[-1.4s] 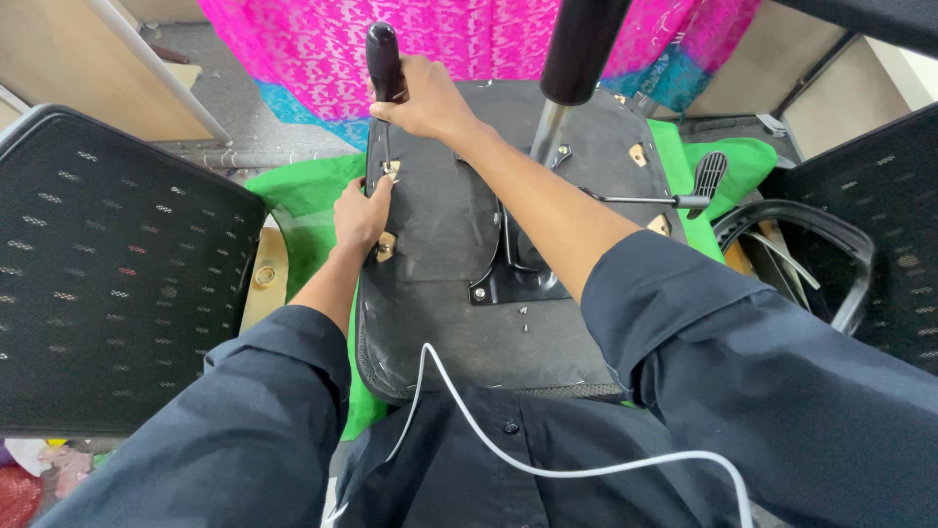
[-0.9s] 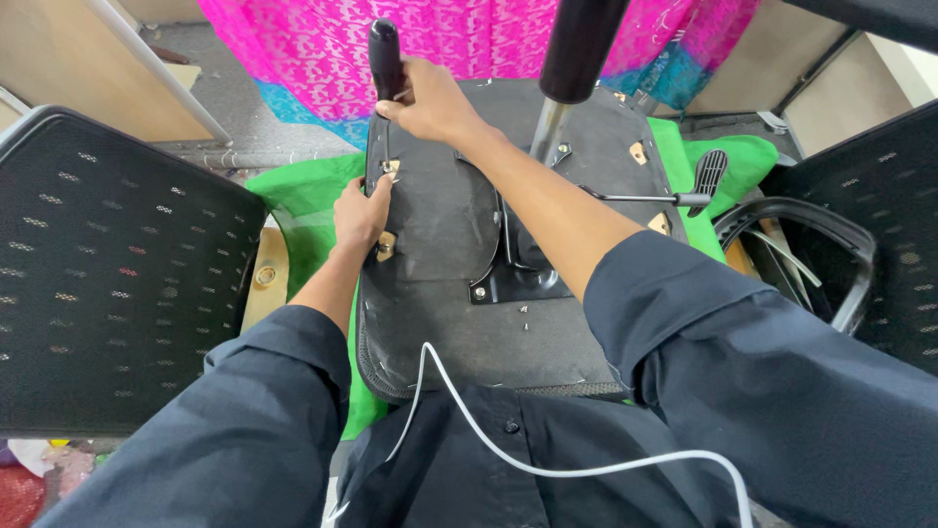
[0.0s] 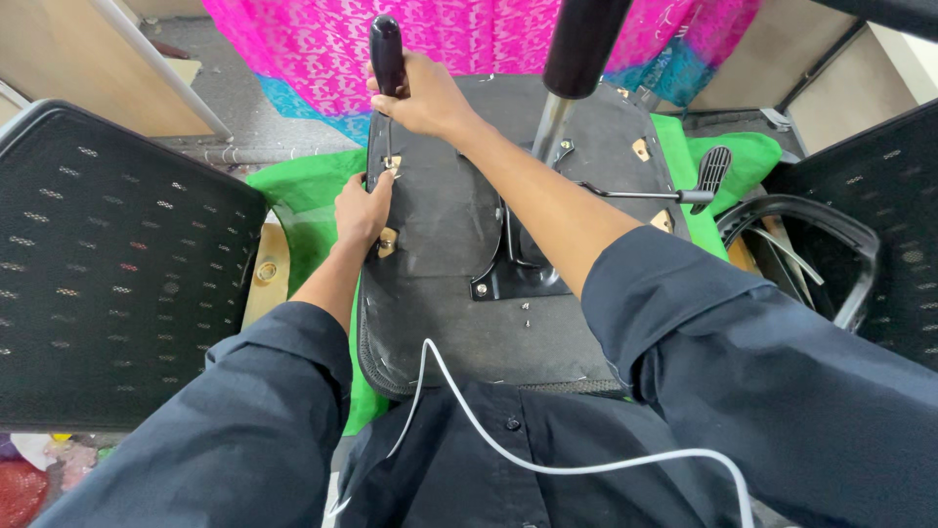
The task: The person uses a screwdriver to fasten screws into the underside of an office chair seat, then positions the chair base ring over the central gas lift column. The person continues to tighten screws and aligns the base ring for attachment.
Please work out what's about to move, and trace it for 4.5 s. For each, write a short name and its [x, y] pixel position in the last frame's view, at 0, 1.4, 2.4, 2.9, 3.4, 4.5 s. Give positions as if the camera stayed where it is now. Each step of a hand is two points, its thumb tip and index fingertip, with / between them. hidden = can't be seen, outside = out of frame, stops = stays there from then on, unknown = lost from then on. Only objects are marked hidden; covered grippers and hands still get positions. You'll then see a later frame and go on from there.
right hand: [370, 101]/[374, 74] [380, 108]/[392, 75] [372, 109]/[379, 87] [375, 113]/[386, 85] [374, 111]/[382, 85] [378, 116]/[405, 105]

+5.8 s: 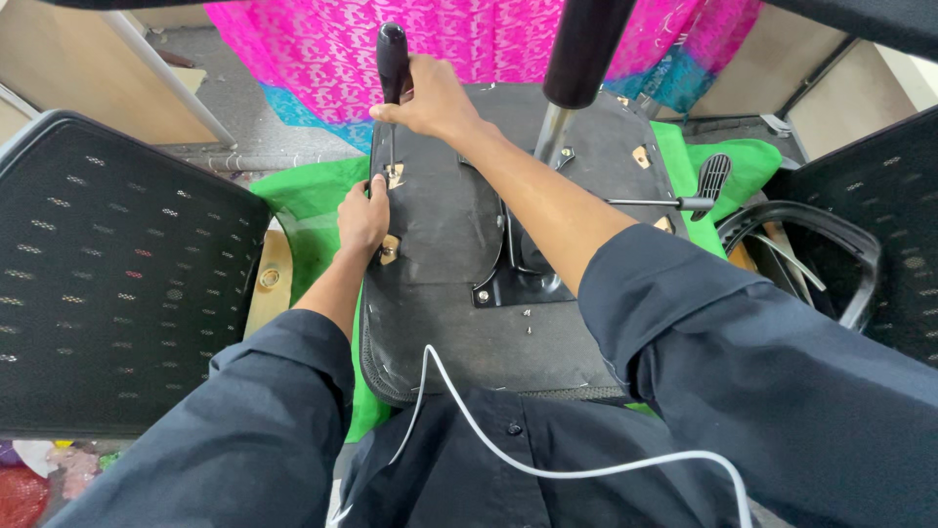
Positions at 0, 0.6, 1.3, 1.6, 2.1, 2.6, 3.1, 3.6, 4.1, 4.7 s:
left hand: [379, 176]/[369, 182] [379, 175]/[369, 182] [379, 176]/[368, 182] [379, 176]/[369, 183] [379, 176]/[368, 182] [379, 176]/[368, 183] [379, 174]/[370, 181] [380, 172]/[370, 178] [380, 170]/[368, 177] [393, 168]/[380, 147]
right hand: [378, 115]/[401, 96] [375, 112]/[401, 95] [378, 115]/[402, 97] [371, 122]/[391, 103] [371, 121]/[397, 105] [372, 115]/[382, 106] [370, 119]/[405, 114] [367, 120]/[386, 106] [363, 118]/[401, 108] [358, 116]/[395, 108]

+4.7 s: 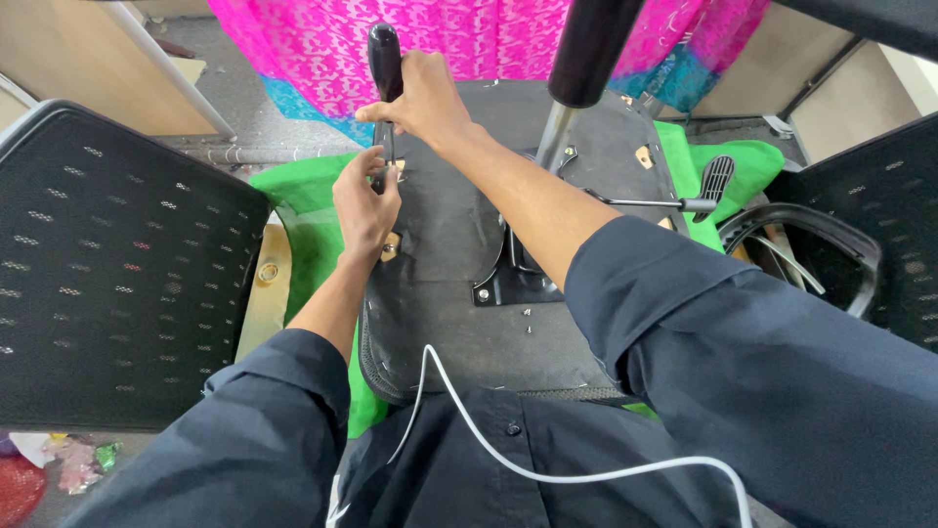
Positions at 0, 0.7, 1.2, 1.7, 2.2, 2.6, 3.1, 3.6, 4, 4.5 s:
left hand: [393, 169]/[379, 148] [389, 131]/[389, 128] [389, 132]/[386, 131] [398, 123]/[382, 109] [393, 119]/[383, 104] [384, 117]/[384, 113] [384, 118]/[385, 113] [386, 121]/[389, 123] [399, 131]/[390, 114] [388, 122]/[369, 114]
right hand: [358, 116]/[395, 109] [361, 118]/[388, 113] [366, 119]/[390, 111] [366, 122]/[402, 112] [367, 119]/[389, 102] [370, 113]/[375, 99] [369, 106]/[393, 100] [365, 111]/[393, 108] [367, 118]/[390, 107] [360, 119]/[372, 97]

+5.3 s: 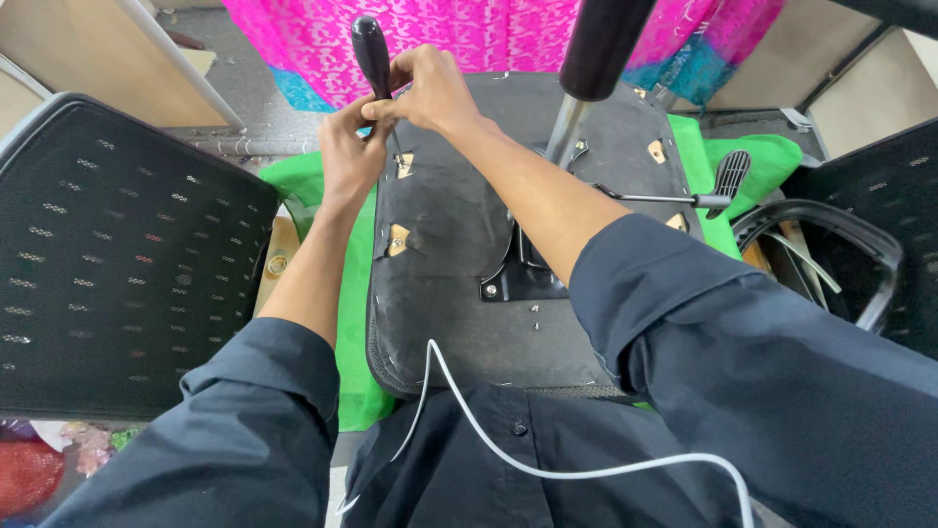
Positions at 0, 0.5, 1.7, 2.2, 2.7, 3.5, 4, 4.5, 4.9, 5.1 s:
left hand: [392, 115]/[387, 96] [388, 123]/[392, 93] [386, 114]/[380, 97] [390, 121]/[388, 98] [399, 121]/[379, 106] [388, 119]/[372, 112] [380, 127]/[386, 105] [429, 182]/[369, 148] [420, 184]/[384, 201] [422, 183]/[383, 207]

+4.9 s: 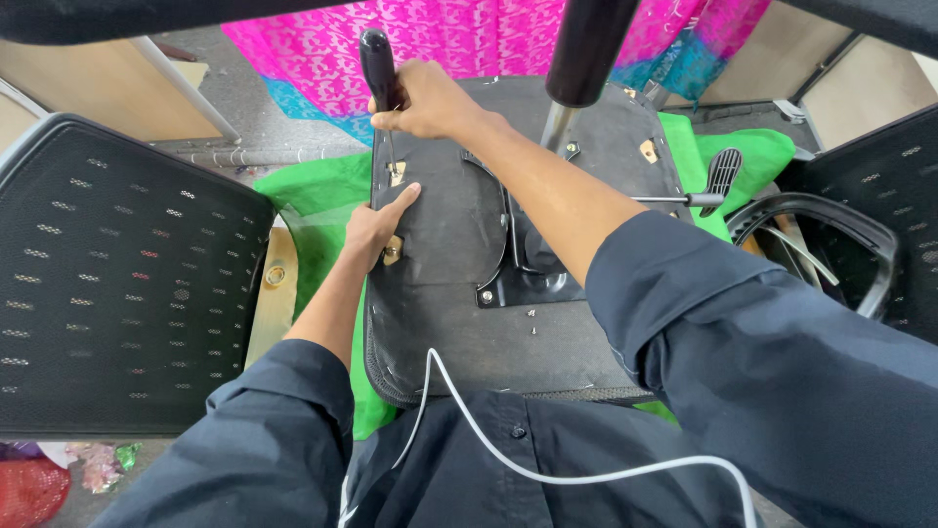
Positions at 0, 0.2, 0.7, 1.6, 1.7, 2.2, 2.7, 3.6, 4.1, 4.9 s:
right hand: [378, 125]/[381, 110] [375, 123]/[385, 106] [377, 123]/[405, 119] [376, 114]/[389, 102] [378, 120]/[383, 107] [371, 119]/[385, 108] [366, 118]/[395, 110] [364, 116]/[400, 113] [380, 112]/[387, 106] [359, 113]/[385, 112]

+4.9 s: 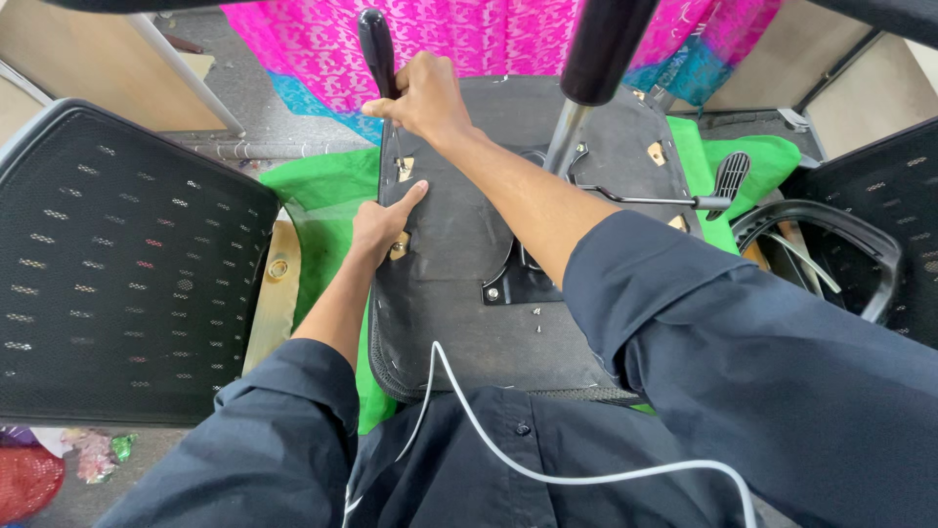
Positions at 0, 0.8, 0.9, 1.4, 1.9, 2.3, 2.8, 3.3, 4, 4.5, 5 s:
black-handled screwdriver: [385, 78] [449, 111] [461, 108] [576, 196] [685, 278] [775, 341] [911, 469] [858, 473] outside outside [933, 521]
black plastic loop armrest (ring): [821, 263] [821, 263] [821, 263] [821, 263] [821, 263] [821, 263] [821, 263] outside outside outside [913, 456]
left hand: [424, 189]/[388, 215] [406, 190]/[379, 188] [402, 196]/[380, 190] [393, 235]/[381, 209] [506, 263]/[505, 242] [532, 267]/[544, 263] [792, 428]/[809, 413] [790, 470]/[788, 443] [766, 437]/[734, 410] [831, 460]/[723, 399] [706, 418]/[692, 387]
right hand: [367, 108]/[393, 108] [418, 128]/[436, 116] [431, 118]/[445, 105] [558, 187]/[550, 177] [690, 246]/[679, 273] [765, 301]/[751, 308] [875, 414]/[889, 449] [835, 433]/[836, 457] [910, 456]/[910, 450] outside outside/[905, 501]

